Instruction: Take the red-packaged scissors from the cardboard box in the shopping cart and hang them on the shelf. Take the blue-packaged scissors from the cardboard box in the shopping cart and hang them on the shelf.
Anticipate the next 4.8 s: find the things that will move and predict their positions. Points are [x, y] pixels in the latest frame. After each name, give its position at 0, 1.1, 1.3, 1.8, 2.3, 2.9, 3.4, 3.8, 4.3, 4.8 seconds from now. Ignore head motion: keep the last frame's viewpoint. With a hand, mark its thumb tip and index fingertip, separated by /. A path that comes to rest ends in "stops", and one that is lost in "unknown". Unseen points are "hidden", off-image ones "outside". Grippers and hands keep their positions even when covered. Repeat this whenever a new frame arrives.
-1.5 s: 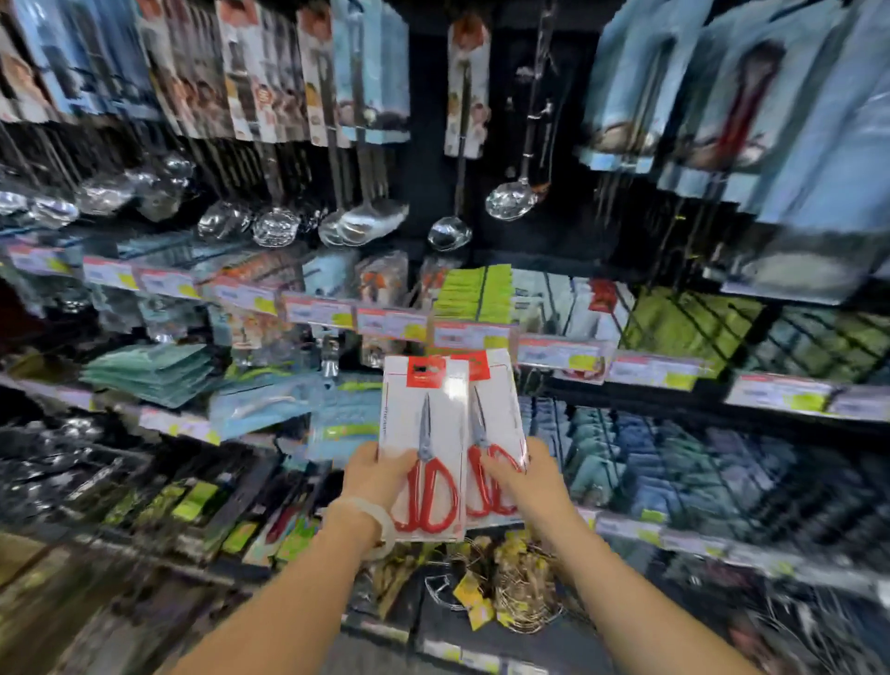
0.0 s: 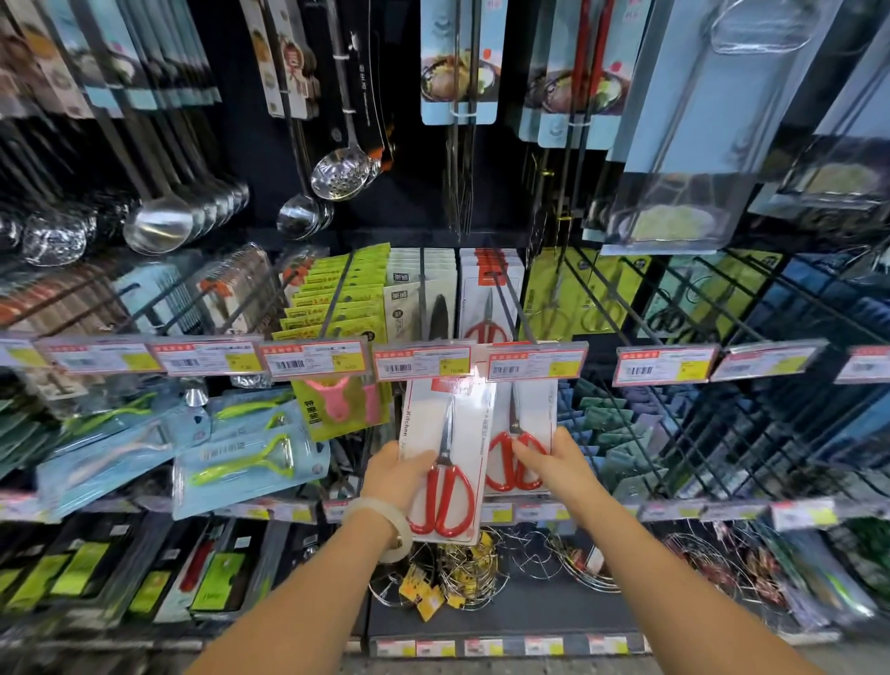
red-handled scissors in white pack: [519, 422] [497, 308] [497, 308] [497, 308] [497, 308] hidden hidden hidden hidden hidden
red-handled scissors in white pack: [445, 452] [495, 463] [502, 457] [511, 436] [512, 422] [490, 311] stops
left hand: [433, 452]/[430, 451] [474, 450]/[472, 472] [468, 438]/[470, 456] [480, 425]/[479, 442] [478, 409]/[471, 410] [382, 522]/[368, 452] outside outside outside outside
right hand: [512, 439]/[523, 435] [522, 454]/[522, 461] [536, 445]/[545, 461] [542, 419]/[540, 431] [541, 407]/[537, 408] [415, 511]/[413, 466] outside outside outside outside

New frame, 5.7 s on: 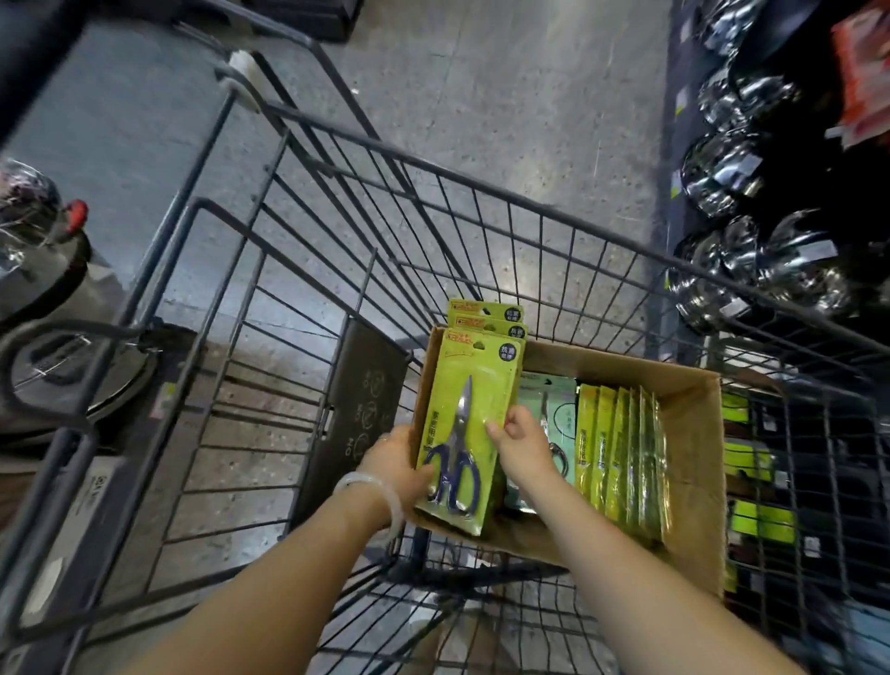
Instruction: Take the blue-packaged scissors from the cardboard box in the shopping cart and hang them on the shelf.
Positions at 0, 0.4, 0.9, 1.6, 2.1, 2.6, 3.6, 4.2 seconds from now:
blue-handled scissors in yellow-green pack: [466, 431] [434, 431] [424, 434] [588, 463] outside hidden hidden hidden
blue-handled scissors in yellow-green pack: hidden [489, 433] [481, 432] [736, 517] hidden hidden hidden hidden
left hand: [438, 459]/[422, 423] [424, 423]/[409, 418] [416, 425]/[403, 423] [584, 447]/[566, 425] unknown
right hand: [486, 421]/[492, 417] [487, 402]/[485, 407] [471, 439]/[488, 437] [747, 512]/[750, 499] unknown

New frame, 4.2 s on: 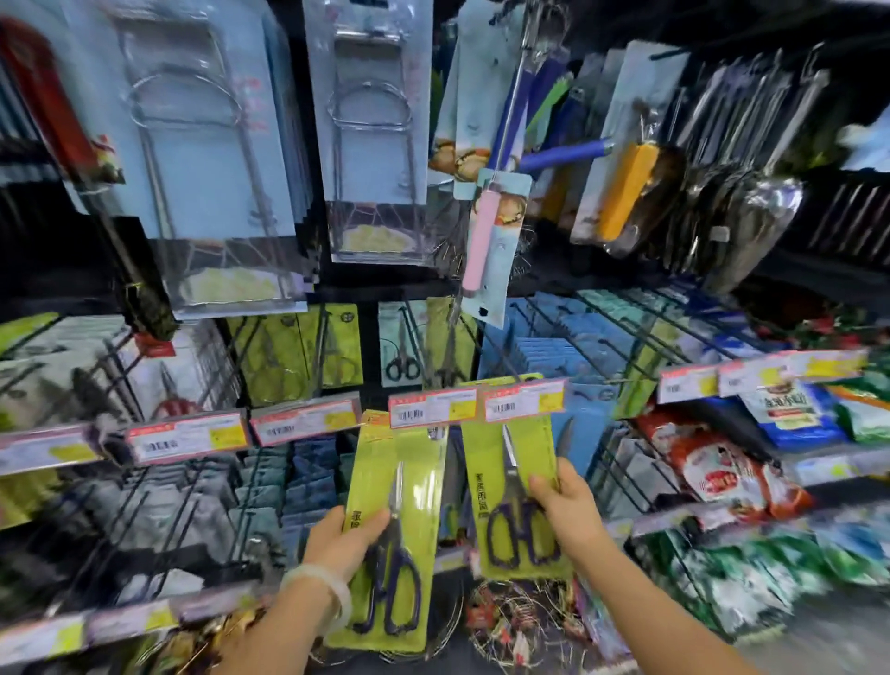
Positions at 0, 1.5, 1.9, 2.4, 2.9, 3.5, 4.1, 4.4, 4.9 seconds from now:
blue-handled scissors in yellow-green pack: [392, 532] [481, 500] [500, 475] [505, 472] [496, 469] [460, 360] hidden hidden hidden
blue-handled scissors in yellow-green pack: [515, 479] [481, 352] [481, 352] [481, 352] [481, 352] hidden hidden hidden hidden
left hand: [394, 503]/[373, 501] [463, 496]/[461, 500] [482, 466]/[480, 474] [486, 470]/[486, 476] [481, 466]/[469, 466] [366, 554]/[338, 504] outside unknown
right hand: [530, 478]/[528, 473] [504, 480]/[508, 489] [524, 446]/[521, 451] [530, 445]/[527, 452] [520, 435]/[515, 436] [383, 523]/[390, 501] outside unknown

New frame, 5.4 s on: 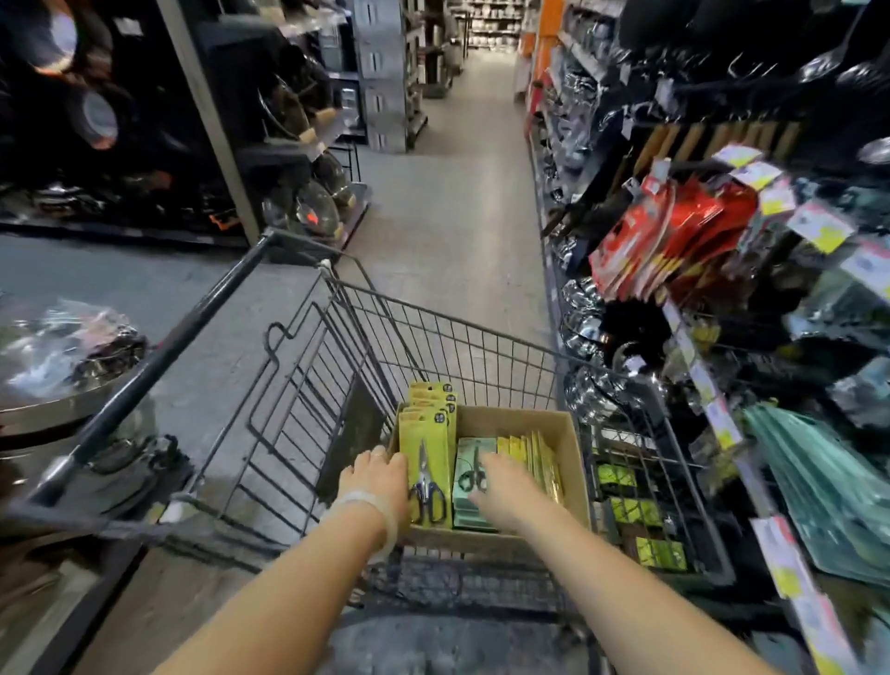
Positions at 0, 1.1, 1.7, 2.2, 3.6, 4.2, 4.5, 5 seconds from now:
blue-handled scissors in yellow-green pack: [424, 470] [418, 457] [402, 433] [397, 444] outside hidden hidden hidden
blue-handled scissors in yellow-green pack: hidden hidden [437, 454] [433, 459] outside hidden hidden hidden
left hand: [414, 496]/[401, 457] [405, 473]/[398, 466] [390, 439]/[388, 443] [384, 451]/[385, 455] outside unknown
right hand: [471, 492]/[479, 458] [429, 456]/[435, 459] [445, 420]/[449, 431] [433, 457]/[444, 459] outside unknown

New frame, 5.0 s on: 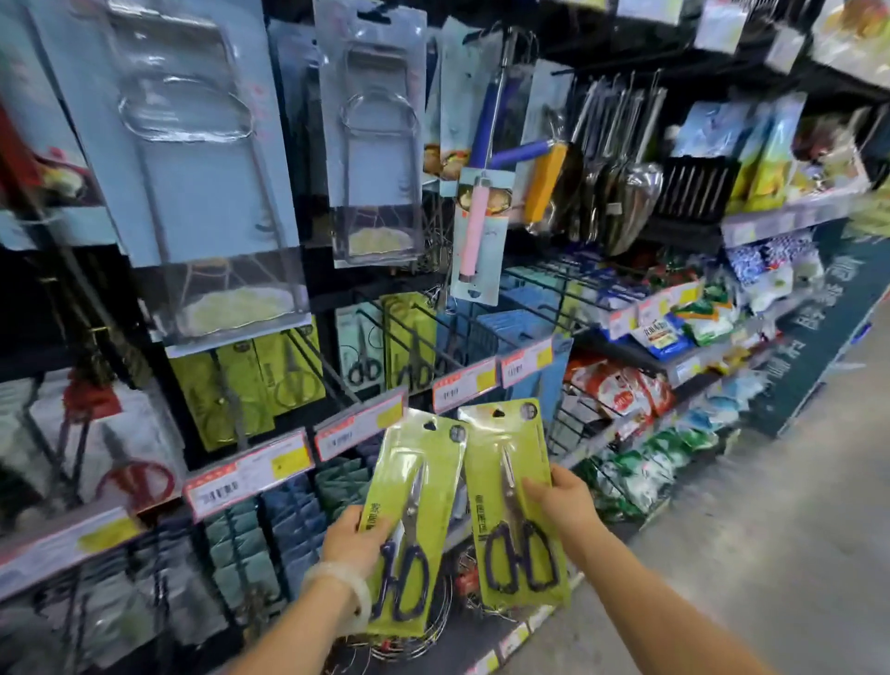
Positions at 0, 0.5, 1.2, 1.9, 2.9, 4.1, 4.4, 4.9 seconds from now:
blue-handled scissors in yellow-green pack: [410, 522] [446, 494] [453, 480] [466, 503] [502, 432] hidden hidden hidden
blue-handled scissors in yellow-green pack: [512, 504] [514, 430] [496, 433] [481, 388] [481, 388] hidden hidden hidden
left hand: [389, 513]/[385, 515] [431, 494]/[427, 497] [441, 485]/[435, 487] [449, 508]/[440, 506] [497, 433]/[481, 441] outside unknown
right hand: [525, 484]/[525, 481] [518, 410]/[515, 417] [502, 397]/[501, 398] [480, 416]/[474, 438] [510, 398]/[504, 401] outside unknown

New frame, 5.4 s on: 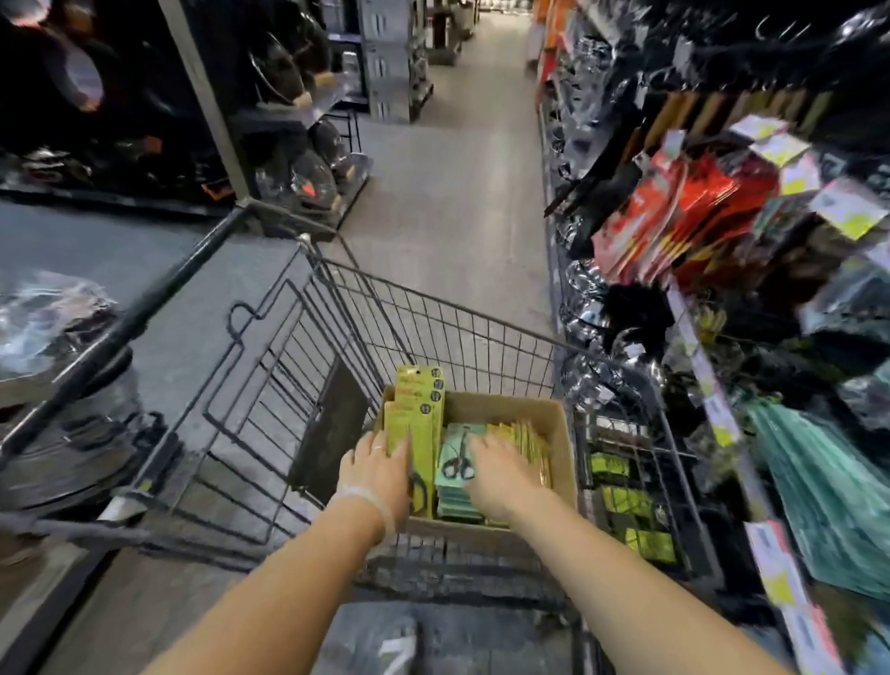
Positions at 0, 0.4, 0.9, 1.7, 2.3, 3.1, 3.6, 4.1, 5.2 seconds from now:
blue-handled scissors in yellow-green pack: [410, 461] [410, 461] [404, 447] [380, 449] [381, 435] [610, 533] hidden hidden hidden
blue-handled scissors in yellow-green pack: hidden hidden hidden [421, 445] [433, 417] [726, 621] hidden hidden hidden
left hand: [413, 485]/[405, 421] [388, 458]/[386, 430] [390, 461]/[388, 439] [379, 439]/[367, 442] [381, 428]/[368, 433] [630, 534]/[609, 517] unknown
right hand: [471, 476]/[468, 434] [425, 442]/[435, 428] [415, 439]/[428, 440] [414, 438]/[436, 432] [440, 416]/[442, 415] [778, 605]/[776, 609] unknown

